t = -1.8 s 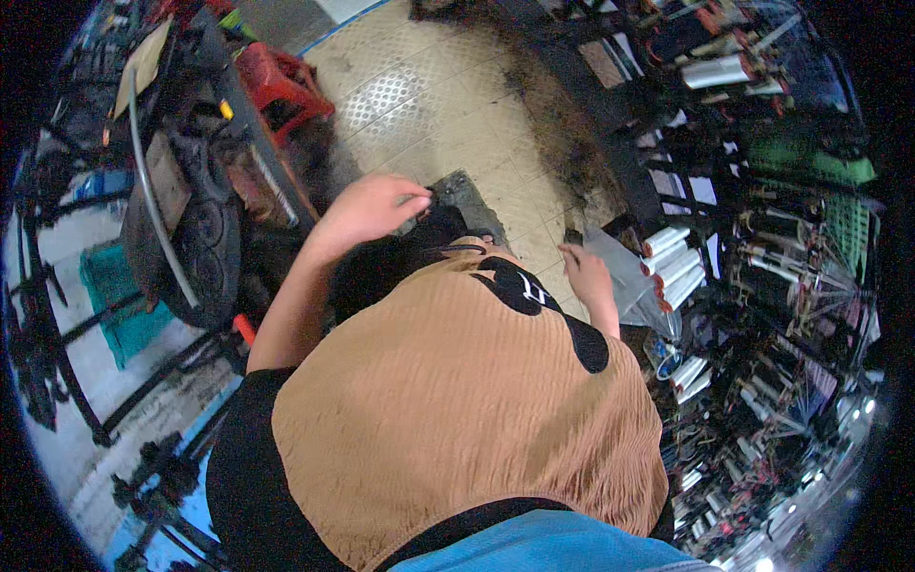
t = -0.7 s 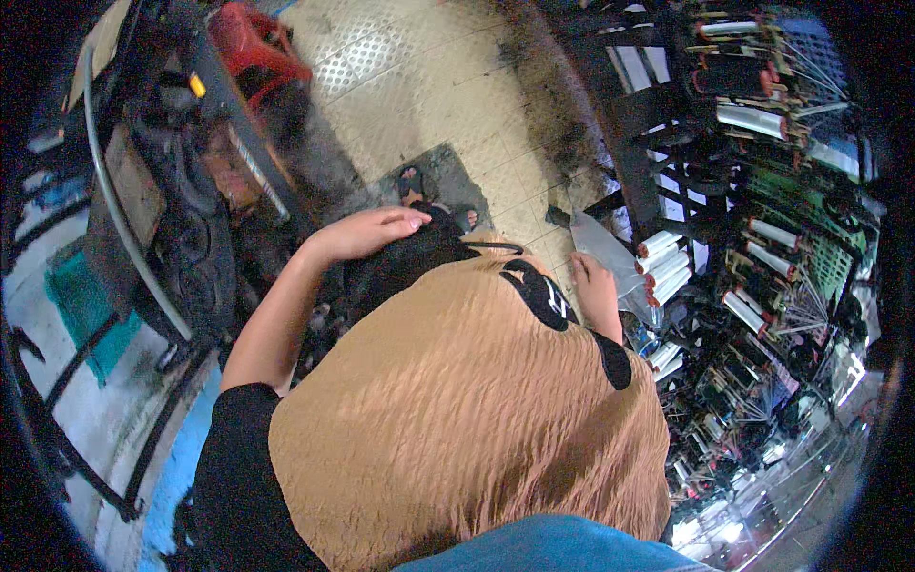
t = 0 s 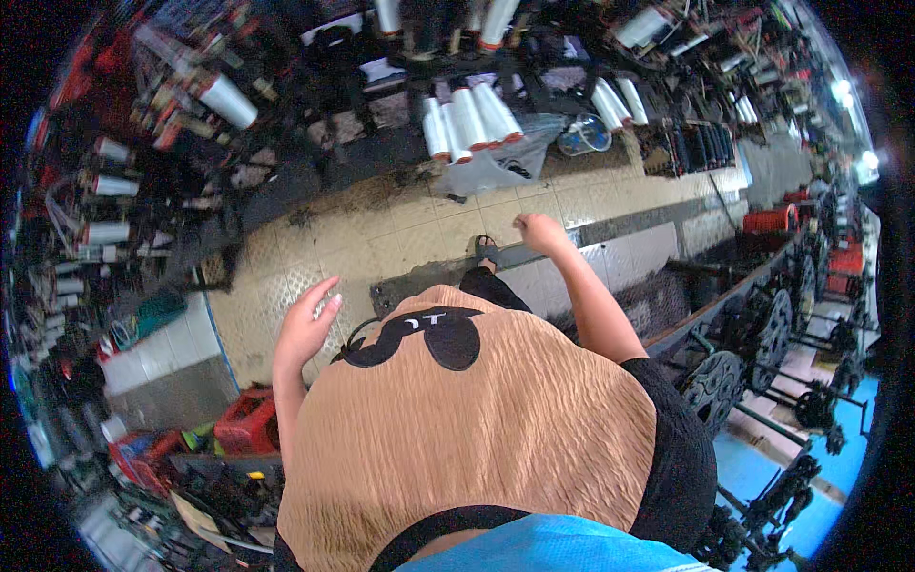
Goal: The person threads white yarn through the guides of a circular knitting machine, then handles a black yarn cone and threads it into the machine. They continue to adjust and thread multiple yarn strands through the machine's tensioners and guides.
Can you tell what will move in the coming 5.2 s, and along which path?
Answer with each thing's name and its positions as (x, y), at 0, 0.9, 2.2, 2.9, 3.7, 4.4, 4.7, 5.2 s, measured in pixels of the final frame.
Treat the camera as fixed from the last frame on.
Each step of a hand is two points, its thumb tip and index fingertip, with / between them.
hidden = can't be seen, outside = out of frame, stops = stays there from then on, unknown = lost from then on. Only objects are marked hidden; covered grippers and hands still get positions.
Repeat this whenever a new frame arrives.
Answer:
small dark thread snips: hidden hidden (165, 124) (176, 112) hidden hidden (153, 32) (163, 48)
left hand: (336, 300)/(334, 281) (425, 234)/(407, 225) (146, 41)/(157, 43) (145, 46)/(153, 49) (121, 40)/(133, 33) (115, 38)/(127, 31) (120, 41)/(119, 41) (149, 70)/(153, 68)
right hand: (519, 225)/(517, 225) (573, 143)/(578, 147) (168, 131)/(161, 117) (181, 106)/(178, 93) (376, 129)/(377, 135) (240, 29)/(245, 27) (152, 36)/(161, 24) (164, 43)/(180, 34)

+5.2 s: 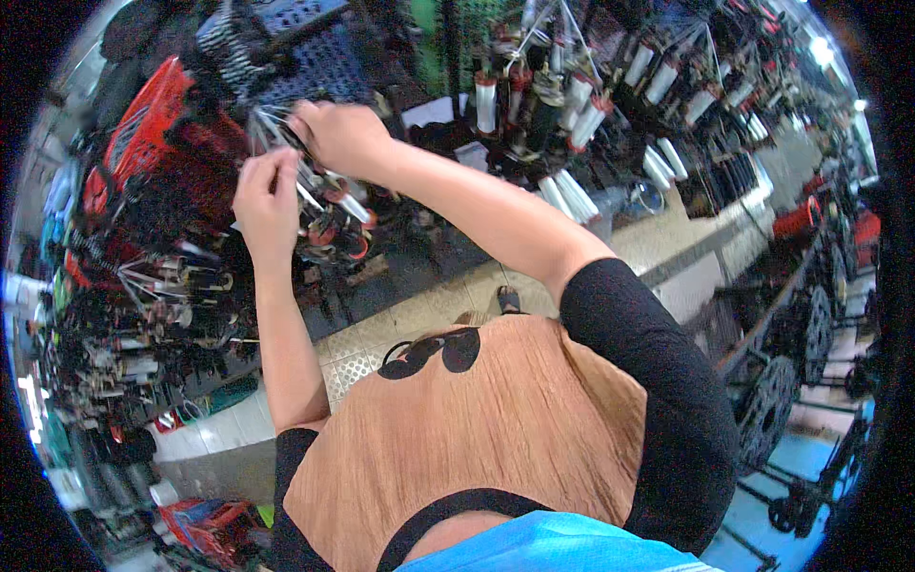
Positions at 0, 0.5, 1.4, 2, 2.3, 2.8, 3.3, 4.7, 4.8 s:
left hand: (293, 159)/(292, 156) (574, 267)/(571, 264) (737, 207)/(732, 208) (703, 179)/(693, 182) (712, 186)/(690, 186) (707, 182)/(690, 175) (735, 139)/(725, 135) (729, 112)/(722, 108) (727, 114)/(720, 112)
right hand: (296, 129)/(309, 122) (592, 290)/(598, 291) (747, 294)/(741, 297) (787, 237)/(784, 240) (774, 169)/(770, 169) (739, 113)/(737, 106) (726, 115)/(732, 102) (743, 106)/(743, 94) (755, 95)/(755, 83)

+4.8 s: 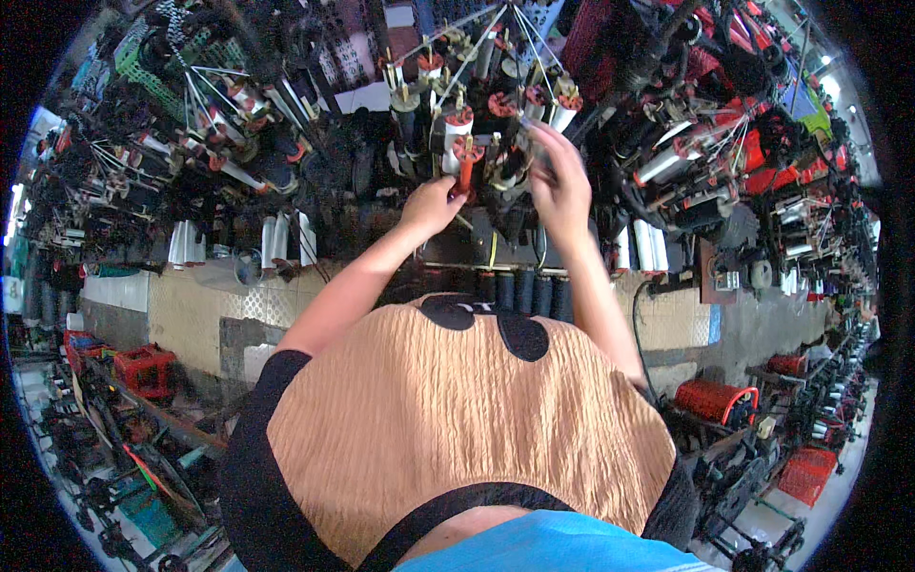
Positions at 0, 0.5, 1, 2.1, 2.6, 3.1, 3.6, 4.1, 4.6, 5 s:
empty red bobbin: (466, 166) (414, 108) (446, 272) stops
white yarn bobbin: (307, 240) (307, 240) (307, 240) (306, 209) (406, 228) (426, 257) (429, 245) (448, 249) (415, 229) (424, 225)
left hand: (464, 195)/(453, 189) (456, 148)/(461, 133) (425, 304)/(416, 284) (259, 205)/(277, 188) (367, 163)/(399, 158) (468, 203)/(469, 190) (475, 195)/(475, 186) (481, 192)/(479, 185) (473, 181)/(471, 176) (477, 185)/(477, 174)
right hand: (533, 169)/(536, 136) (547, 173)/(556, 163) (533, 181)/(539, 172) (366, 235)/(361, 198) (476, 179)/(469, 176) (484, 188)/(485, 184) (496, 178)/(503, 190) (499, 185)/(503, 200) (495, 168)/(505, 160) (504, 152)/(513, 145)

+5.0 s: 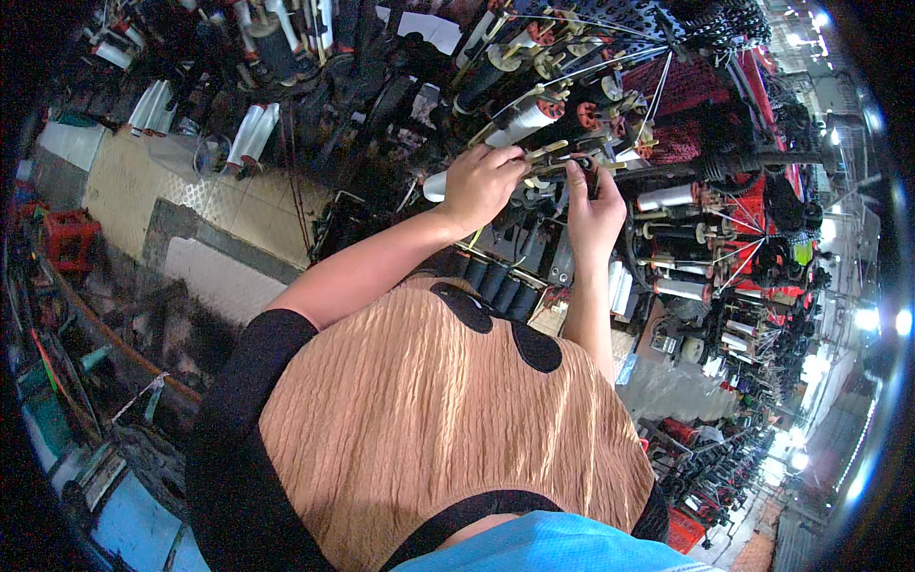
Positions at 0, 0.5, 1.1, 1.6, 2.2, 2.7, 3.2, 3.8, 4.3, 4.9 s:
white yarn bobbin: (437, 187) (444, 190) (477, 206) (422, 198) (384, 218) (404, 186) (558, 113) (604, 116) (550, 172) (550, 172)
left hand: (517, 175)/(524, 166) (525, 175)/(527, 170) (485, 122)/(488, 110) (436, 146)/(454, 140) (424, 226)/(435, 181) (438, 152)/(434, 132) (536, 39)/(539, 42) (632, 106)/(634, 69) (575, 159)/(581, 146) (560, 166)/(572, 150)
right hand: (570, 163)/(577, 159) (569, 170)/(577, 162) (556, 174)/(548, 172) (610, 207)/(606, 205) (642, 201)/(638, 201) (648, 209)/(641, 201) (528, 184)/(521, 181) (575, 170)/(560, 166) (590, 164)/(589, 152) (569, 168)/(557, 166)

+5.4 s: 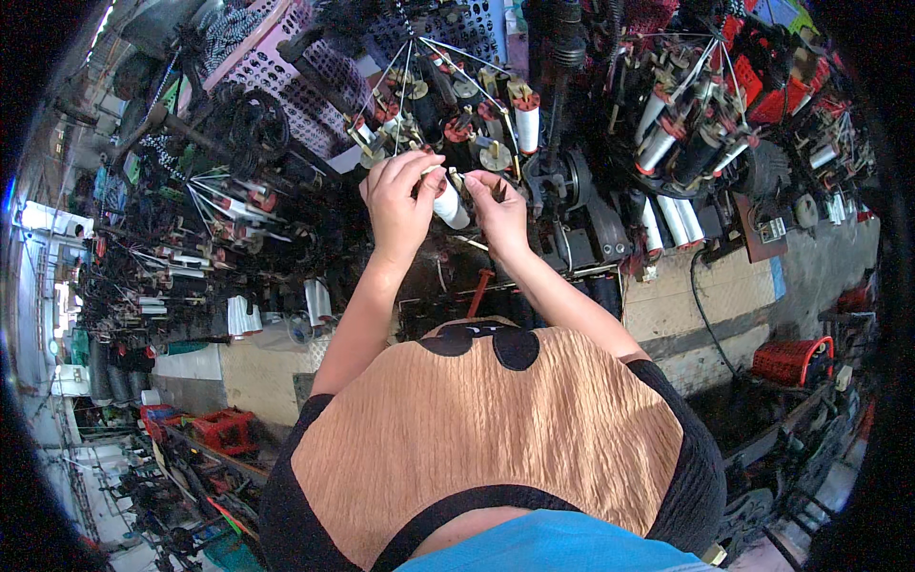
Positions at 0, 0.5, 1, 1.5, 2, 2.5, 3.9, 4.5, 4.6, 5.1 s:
small dark thread snips: (499, 190) (492, 183) (524, 253) (516, 263) (504, 262) (486, 221) (430, 148) hidden hidden hidden
left hand: (441, 173)/(436, 164) (446, 176)/(442, 172) (359, 151)/(359, 145) (432, 194)/(426, 166) (445, 198)/(426, 173) (441, 174)/(414, 161) (452, 70)/(455, 67) (346, 82)/(364, 81) (356, 75)/(377, 77) (365, 44)/(378, 41)
right hand: (468, 181)/(466, 178) (462, 168)/(453, 171) (520, 259)/(531, 264) (507, 273)/(516, 266) (503, 263)/(504, 263) (468, 228)/(467, 235) (442, 154)/(439, 137) (565, 229)/(571, 226) (577, 229)/(574, 238) (592, 232)/(584, 238)

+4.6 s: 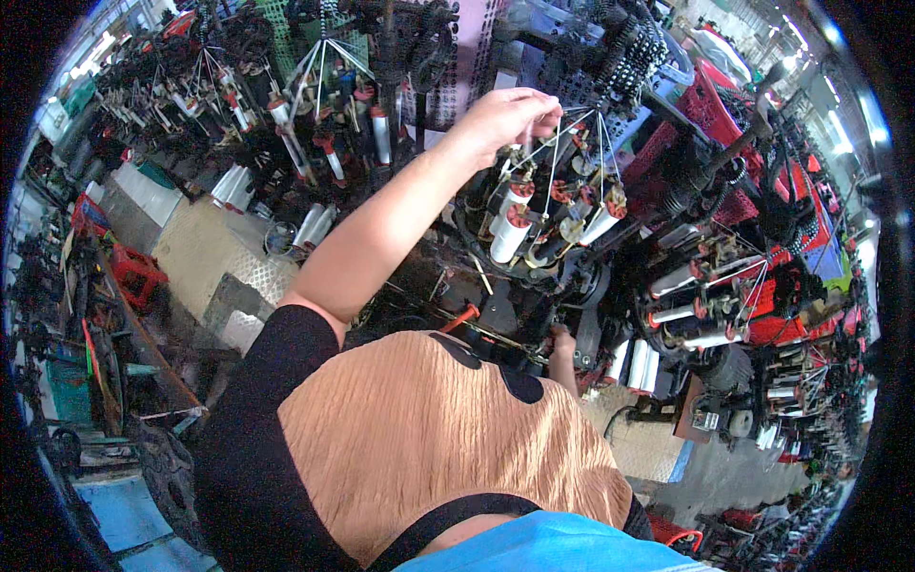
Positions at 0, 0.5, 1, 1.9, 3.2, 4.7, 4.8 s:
left hand: (551, 98)/(557, 111) (563, 80)/(570, 86) (574, 72)/(582, 77) (582, 108)/(578, 103) (269, 262)/(261, 262) (649, 441)/(649, 434) (661, 434)/(660, 427)
right hand: (558, 324)/(551, 330) (570, 334)/(560, 335) (602, 322)/(589, 320) (604, 147)/(616, 148) (521, 309)/(526, 301) (577, 509)/(577, 503) (575, 515)/(576, 508)

